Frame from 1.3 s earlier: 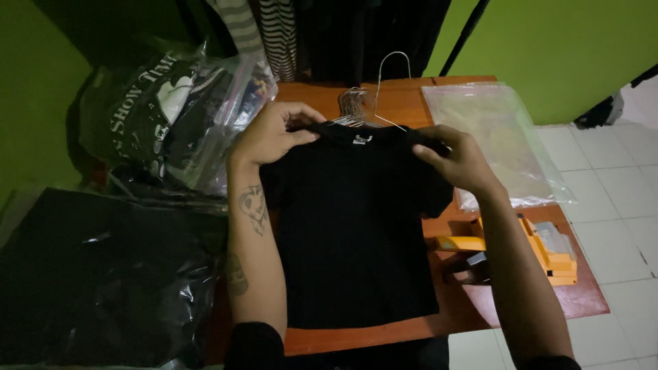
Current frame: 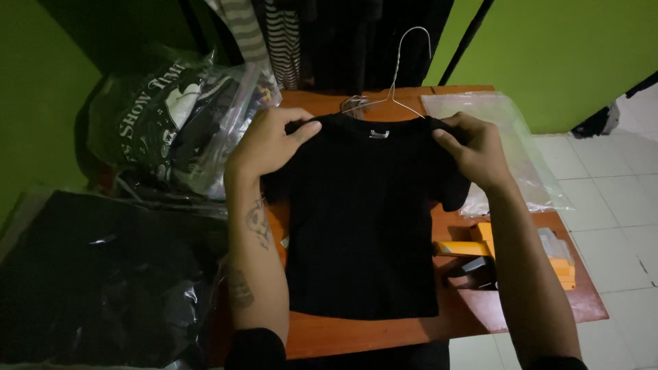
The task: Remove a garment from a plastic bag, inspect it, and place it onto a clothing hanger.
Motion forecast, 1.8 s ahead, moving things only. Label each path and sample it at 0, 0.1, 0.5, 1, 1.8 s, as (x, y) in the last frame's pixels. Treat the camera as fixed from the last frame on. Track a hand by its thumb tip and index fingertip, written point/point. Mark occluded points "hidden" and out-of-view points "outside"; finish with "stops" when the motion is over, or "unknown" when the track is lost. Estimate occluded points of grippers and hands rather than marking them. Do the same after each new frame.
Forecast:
small black t-shirt: (362, 214) (362, 211) (358, 212) (361, 199) (364, 170)
wire clothes hanger: (391, 98) (393, 95) (376, 85) (389, 63) (381, 38)
left hand: (318, 127)/(318, 126) (318, 123)/(318, 122) (298, 111)/(303, 115) (296, 99)/(301, 101) (289, 88)/(293, 90)
right hand: (438, 134)/(439, 129) (438, 133)/(440, 128) (443, 143)/(445, 137) (464, 178)/(459, 178) (498, 131)/(480, 124)

